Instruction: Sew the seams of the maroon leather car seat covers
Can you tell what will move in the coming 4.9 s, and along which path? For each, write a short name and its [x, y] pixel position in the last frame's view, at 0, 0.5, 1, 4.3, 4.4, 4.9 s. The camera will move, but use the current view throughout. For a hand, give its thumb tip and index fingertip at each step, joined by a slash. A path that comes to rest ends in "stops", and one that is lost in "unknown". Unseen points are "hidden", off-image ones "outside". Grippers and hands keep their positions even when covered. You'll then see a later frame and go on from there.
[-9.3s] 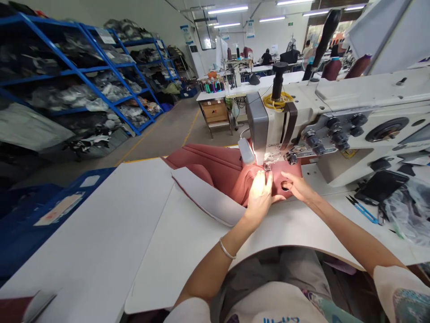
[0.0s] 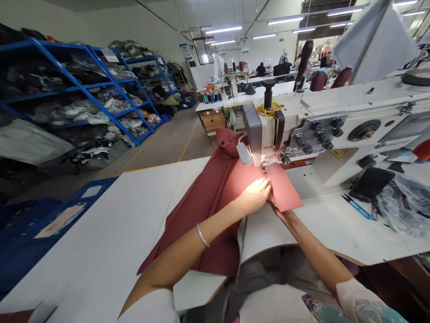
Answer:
maroon leather seat cover with grey backing: [218, 202] [213, 199] [213, 195] [224, 207] [217, 208] [207, 211]
blue thread snips: [359, 208] [359, 208] [359, 208] [240, 178] [197, 170] [134, 177]
left hand: [264, 194]/[271, 185] [262, 185]/[270, 183] [251, 175]/[263, 177] [181, 173]/[180, 163] [175, 173]/[176, 163] [164, 176]/[162, 164]

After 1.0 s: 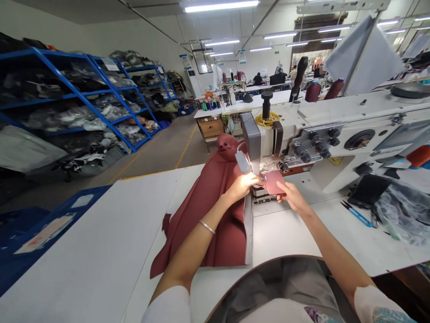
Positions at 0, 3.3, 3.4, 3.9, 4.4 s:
maroon leather seat cover with grey backing: [212, 205] [222, 216] [215, 218] [205, 221] [210, 221]
blue thread snips: [357, 215] [250, 185] [212, 176] [153, 182] [144, 189]
left hand: [250, 183]/[262, 185] [178, 181]/[178, 171] [172, 181]/[174, 171] [161, 185]/[159, 173] [151, 185]/[149, 191]
right hand: [277, 183]/[274, 189] [243, 194]/[248, 189] [212, 182]/[222, 177] [171, 179]/[174, 174] [163, 188]/[168, 182]

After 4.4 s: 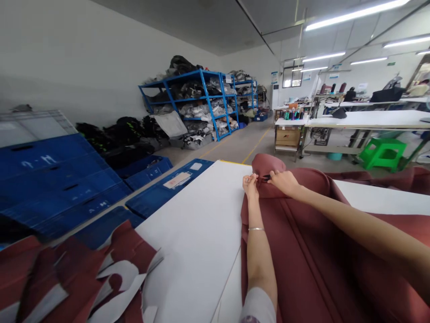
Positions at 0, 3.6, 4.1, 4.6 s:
maroon leather seat cover with grey backing: [312, 247] [281, 240] hidden [344, 297]
blue thread snips: [268, 178] outside stops
left hand: [256, 174]/[251, 179] outside unknown
right hand: [270, 182]/[274, 177] outside/[378, 312] unknown

